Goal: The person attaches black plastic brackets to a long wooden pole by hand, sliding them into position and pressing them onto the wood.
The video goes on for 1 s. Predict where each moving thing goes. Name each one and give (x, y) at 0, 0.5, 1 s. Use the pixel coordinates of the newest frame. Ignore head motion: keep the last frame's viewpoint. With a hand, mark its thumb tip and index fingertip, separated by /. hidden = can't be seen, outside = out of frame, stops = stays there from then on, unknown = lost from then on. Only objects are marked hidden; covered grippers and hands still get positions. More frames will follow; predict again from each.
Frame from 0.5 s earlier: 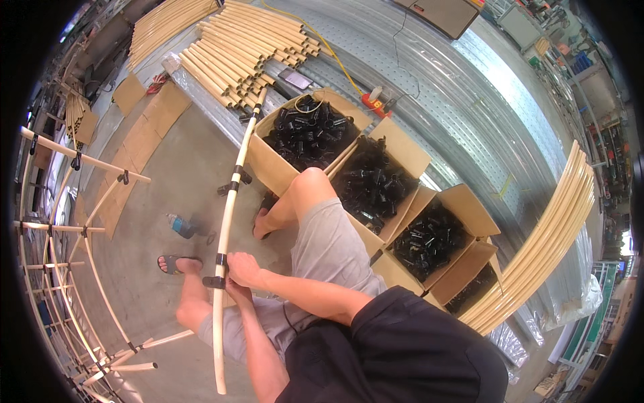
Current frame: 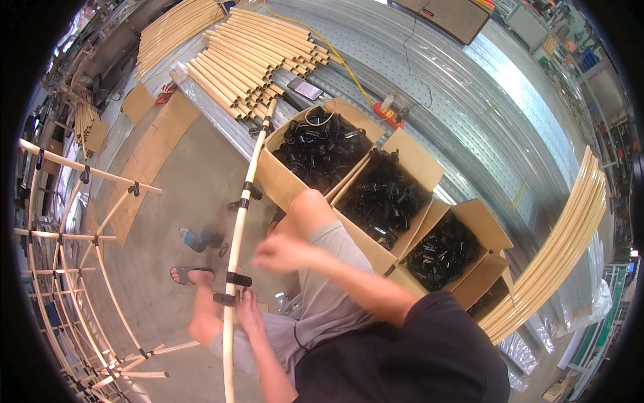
left hand: (244, 296)/(242, 290) (254, 339)/(256, 332) (266, 321)/(264, 313)
right hand: (258, 255)/(262, 257) (322, 170)/(333, 168) (330, 160)/(327, 158)

